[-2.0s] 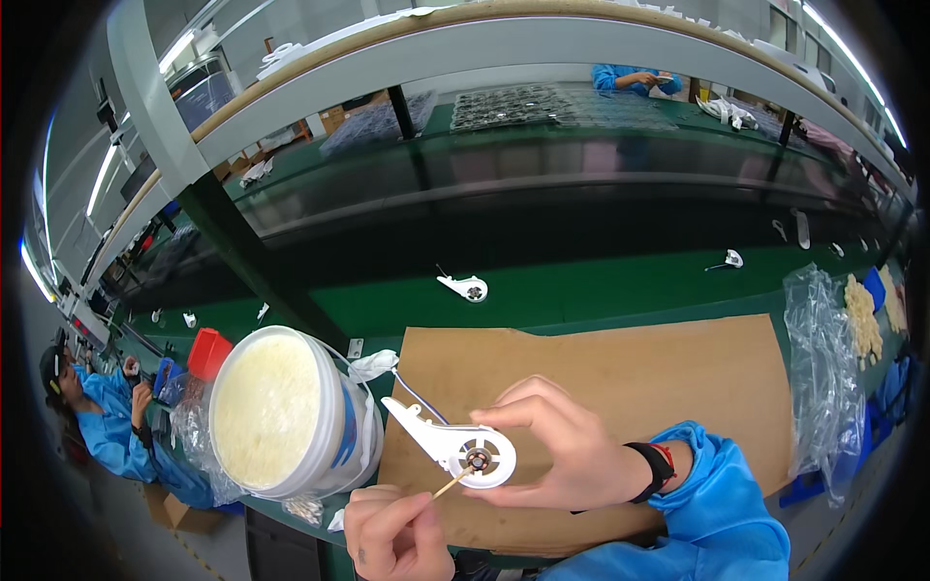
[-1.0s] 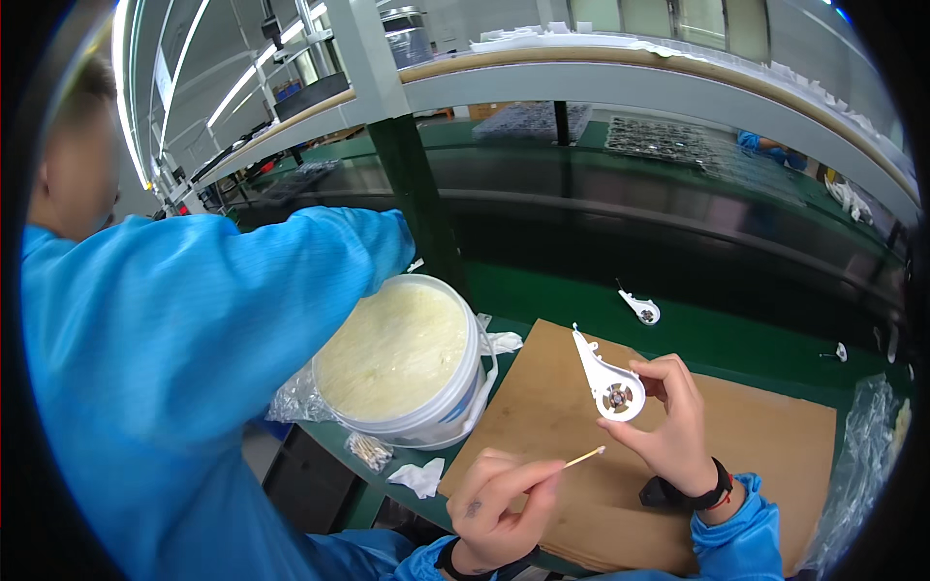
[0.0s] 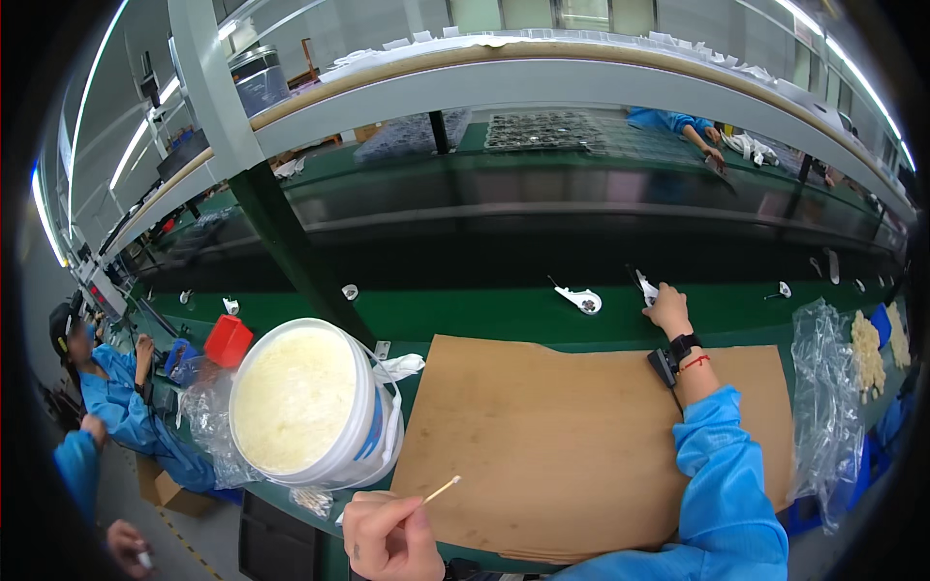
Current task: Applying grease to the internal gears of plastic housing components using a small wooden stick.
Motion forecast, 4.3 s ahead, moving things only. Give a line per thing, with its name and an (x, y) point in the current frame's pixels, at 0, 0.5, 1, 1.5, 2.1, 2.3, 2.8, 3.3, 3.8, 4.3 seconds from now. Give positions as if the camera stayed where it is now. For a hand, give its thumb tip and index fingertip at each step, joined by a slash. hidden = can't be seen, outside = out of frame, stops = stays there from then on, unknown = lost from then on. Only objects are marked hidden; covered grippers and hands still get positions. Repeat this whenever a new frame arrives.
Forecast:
small wooden stick: (440, 489) (428, 488) (446, 479) (456, 462) (476, 469) (495, 477) (522, 474) (523, 472) (531, 469) (511, 469)
white plastic gear housing: (648, 290) (662, 319) stops
white plastic gear housing: (581, 299) (586, 296) (559, 297) (566, 290) (521, 362) (525, 417) (533, 447) (532, 444) (541, 444) (528, 427)
left hand: (416, 498)/(415, 496) (406, 499)/(400, 495) (421, 497)/(410, 491) (438, 481)/(420, 469) (446, 487)/(440, 482) (469, 485)/(461, 480) (496, 480)/(495, 473) (501, 477)/(497, 470) (506, 479)/(505, 473) (487, 488)/(491, 482)
right hand: (645, 309)/(661, 282) (595, 313)/(597, 291) (572, 315)/(571, 285) (578, 306)/(575, 279) (545, 386)/(538, 337) (549, 442)/(546, 378) (551, 476)/(550, 414) (548, 477)/(545, 415) (552, 477)/(553, 415) (542, 461)/(540, 404)

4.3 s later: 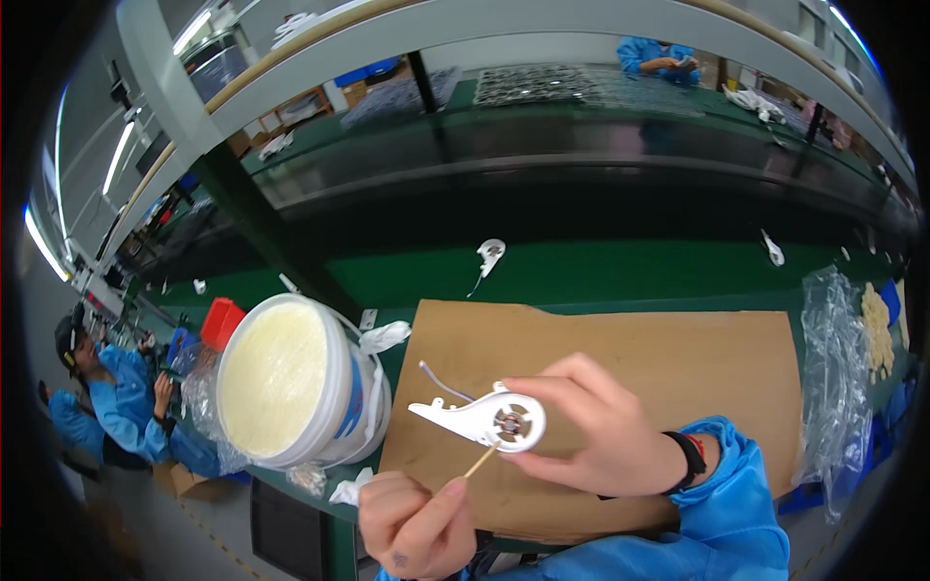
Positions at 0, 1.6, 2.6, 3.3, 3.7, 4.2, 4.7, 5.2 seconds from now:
small wooden stick: (480, 462) (245, 445) (285, 441) (398, 472) (399, 471) (399, 481) stops
white plastic gear housing: (491, 420) (828, 272) stops
white plastic gear housing: (491, 253) (478, 270) (128, 439) (323, 478) (374, 475) (406, 472) (427, 468) (443, 465)
left hand: (457, 480)/(454, 479) (238, 460)/(234, 457) (282, 456)/(269, 446) (379, 486)/(357, 478) (381, 485)/(362, 479) (382, 497)/(363, 500) (389, 499)/(366, 499) (393, 513)/(387, 509)
right hand: (520, 449)/(513, 388) (509, 271)/(510, 260) (462, 396)/(444, 355) (468, 473)/(434, 430) (473, 479)/(437, 436) unknown

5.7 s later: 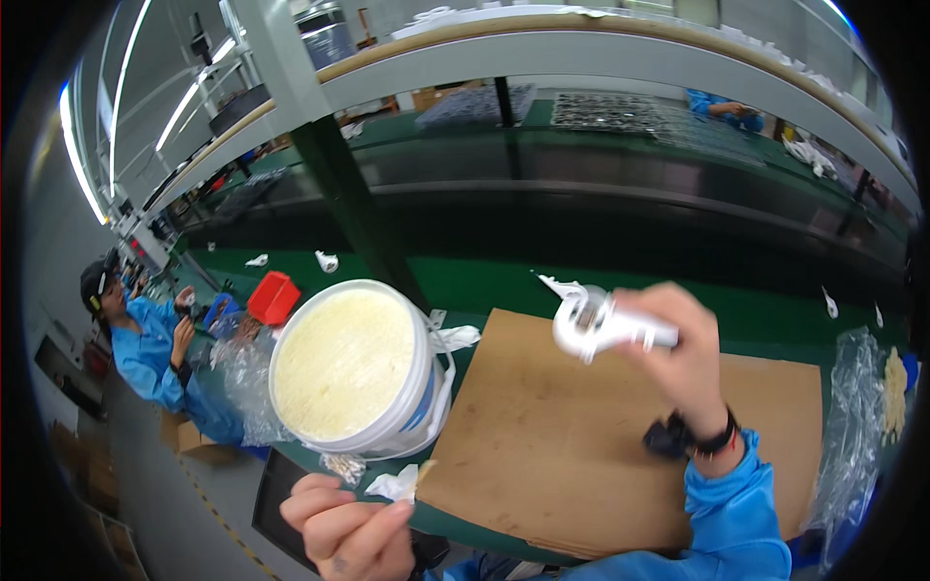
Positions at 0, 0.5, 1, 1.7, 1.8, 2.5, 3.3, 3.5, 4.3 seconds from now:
small wooden stick: (421, 476) (317, 422) (340, 403) (355, 409) (361, 413) (540, 474) (548, 482) (542, 475) hidden
white plastic gear housing: (606, 324) (696, 283) (854, 313) stops
white plastic gear housing: (561, 288) (561, 288) (578, 311) (486, 435) (504, 429) (546, 462) (548, 469) (543, 466) (809, 301)
left hand: (402, 495)/(400, 498) (308, 447)/(300, 431) (325, 410)/(326, 407) (332, 426)/(330, 420) (341, 433)/(337, 425) (508, 487)/(507, 475) (511, 500)/(524, 489) (504, 497)/(516, 487) (417, 471)/(413, 464)
right hand: (626, 337)/(627, 296) (705, 282)/(709, 267) (613, 307)/(617, 276) (565, 387)/(583, 289) (559, 400)/(579, 298) (549, 496)/(608, 370) (556, 501)/(599, 382) (553, 498)/(597, 380) (702, 296)/(719, 276)

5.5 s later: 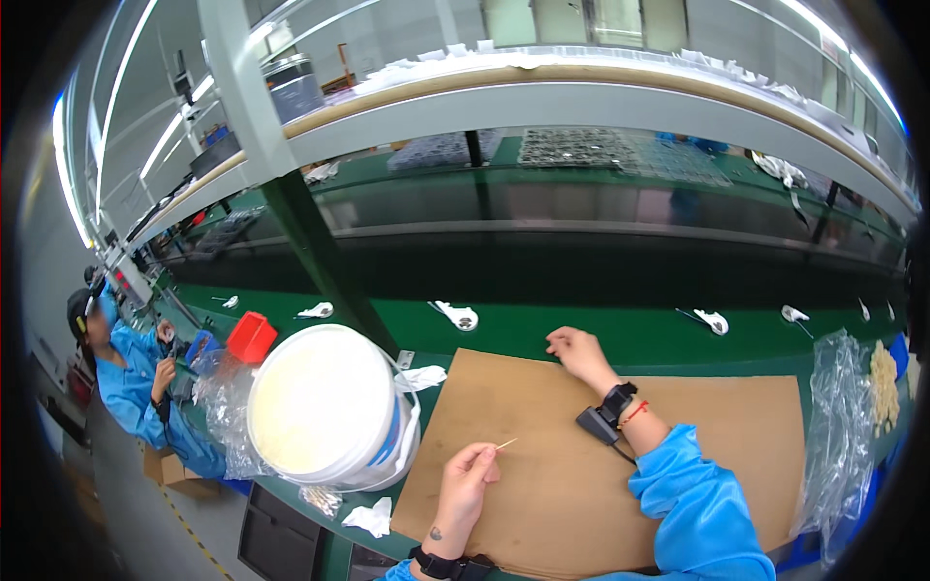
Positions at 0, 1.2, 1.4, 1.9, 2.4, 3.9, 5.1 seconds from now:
small wooden stick: (504, 444) (310, 429) (328, 447) (430, 491) (438, 491) (324, 482) (306, 445)
white plastic gear housing: (458, 314) (450, 364) (436, 406) (441, 464) (443, 465) (594, 290) (603, 329)
white plastic gear housing: (317, 309) (317, 309) (317, 309) (317, 309) (317, 309) (317, 309) (419, 334)
left hand: (488, 448)/(498, 451) (299, 441)/(296, 436) (312, 464)/(307, 456) (407, 497)/(396, 487) (419, 507)/(407, 493) (319, 499)/(307, 488) (291, 458)/(288, 451)
right hand: (556, 338)/(551, 337) (461, 394)/(467, 349) (453, 446)/(459, 390) (456, 510)/(453, 448) (458, 509)/(455, 442) (612, 293)/(628, 277) (487, 331)/(486, 308)

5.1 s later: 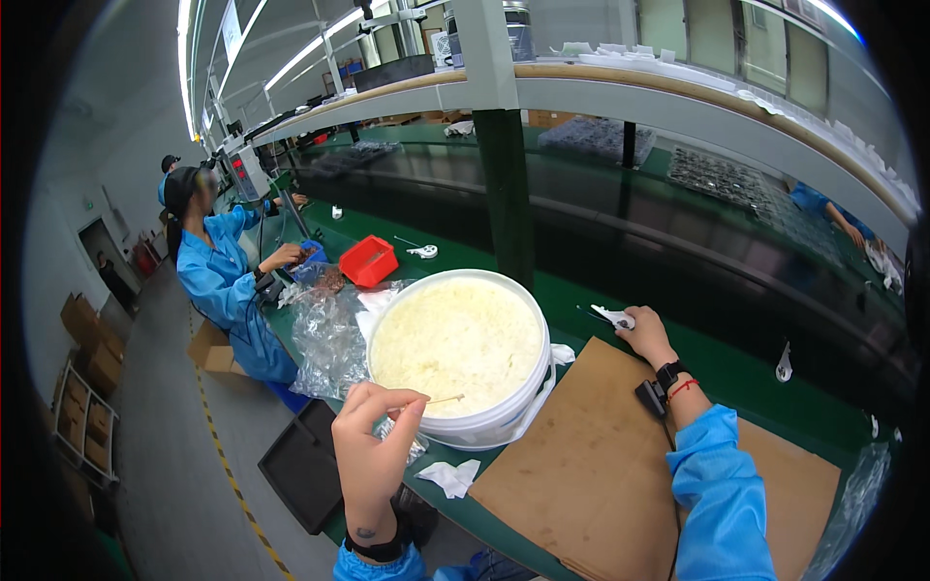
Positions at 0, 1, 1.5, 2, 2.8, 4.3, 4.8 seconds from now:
small wooden stick: (443, 399) (611, 452) (612, 460) (616, 464) (616, 469) (614, 476) (621, 476)
white plastic gear housing: (616, 318) (627, 433) (631, 440) (632, 442) (636, 449) stops
left hand: (418, 409)/(418, 400) (582, 465)/(590, 445) (577, 474)/(589, 466) (576, 481)/(585, 476) (584, 483)/(589, 479) (580, 493)/(592, 489) (593, 491)/(602, 487)
right hand: (620, 332)/(625, 309) (602, 464)/(676, 422) (601, 475)/(682, 423) (599, 477)/(679, 428) (606, 484)/(686, 425) (597, 491)/(682, 426) (595, 494)/(681, 429)

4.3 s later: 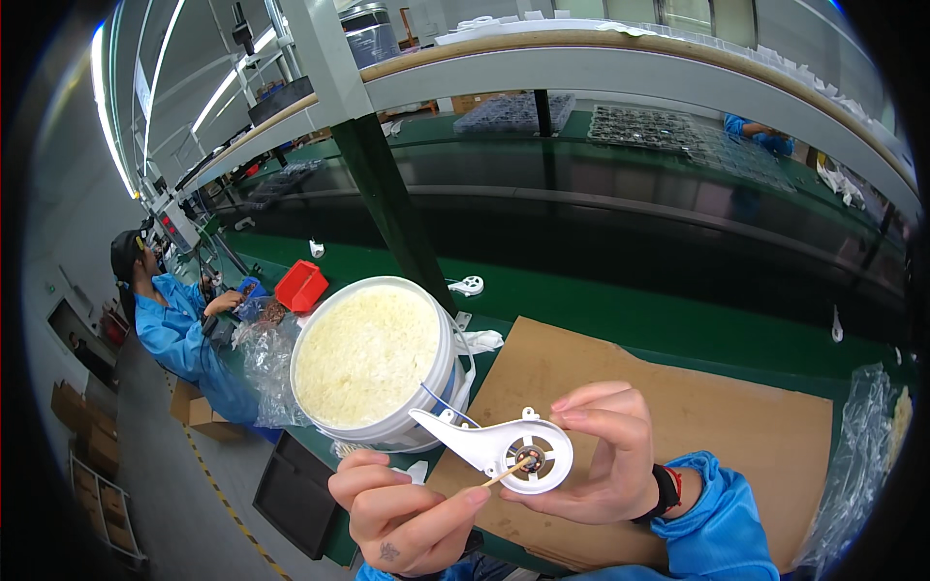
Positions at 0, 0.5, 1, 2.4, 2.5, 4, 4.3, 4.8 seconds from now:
small wooden stick: (506, 474) (506, 475) (501, 474) (436, 474) (434, 472) (414, 431) (366, 395) (373, 388)
white plastic gear housing: (507, 450) (506, 451) (506, 452) (645, 244) (665, 238) (780, 341) stops
white plastic gear housing: (468, 286) (468, 286) (468, 286) (468, 286) (468, 286) (537, 335) (527, 359) (511, 379)
left hand: (476, 492)/(474, 491) (484, 491)/(474, 490) (481, 490)/(483, 491) (414, 490)/(405, 487) (408, 488)/(400, 484) (386, 452)/(386, 442) (352, 408)/(351, 402) (356, 395)/(357, 393)
right hand: (500, 488)/(562, 418) (497, 491)/(559, 421) (497, 491)/(559, 422) (649, 265)/(684, 232) (668, 257)/(698, 230) (566, 317)/(541, 322) (561, 338)/(529, 332) (555, 358)/(521, 342)

